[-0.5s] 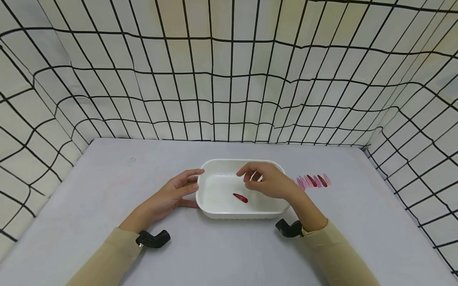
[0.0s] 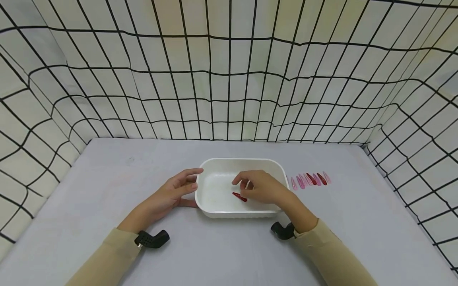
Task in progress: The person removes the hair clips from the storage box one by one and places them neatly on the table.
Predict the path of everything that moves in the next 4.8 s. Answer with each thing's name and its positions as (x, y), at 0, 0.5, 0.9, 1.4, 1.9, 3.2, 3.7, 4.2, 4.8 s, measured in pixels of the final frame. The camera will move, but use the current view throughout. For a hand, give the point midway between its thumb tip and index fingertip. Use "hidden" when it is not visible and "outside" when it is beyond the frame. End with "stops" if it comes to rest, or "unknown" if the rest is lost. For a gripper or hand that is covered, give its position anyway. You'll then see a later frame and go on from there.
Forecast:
red hair clip: (240, 196) (240, 196) (239, 196) (239, 196) (239, 196) (240, 191) (247, 183) (259, 170) (280, 168)
right hand: (229, 188) (230, 193) (232, 193) (231, 194) (230, 195) (232, 192) (238, 183) (250, 171) (268, 164)

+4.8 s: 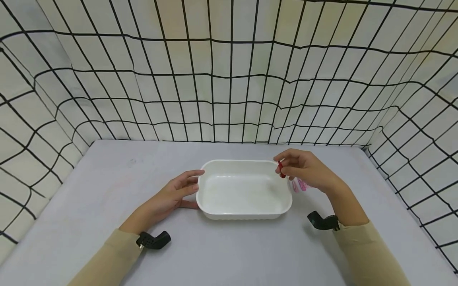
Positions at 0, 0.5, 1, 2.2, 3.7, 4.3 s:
red hair clip: (281, 169) (294, 169) (303, 168) (328, 168) (335, 178) (337, 180)
right hand: (269, 165) (283, 165) (292, 163) (317, 163) (323, 173) (325, 174)

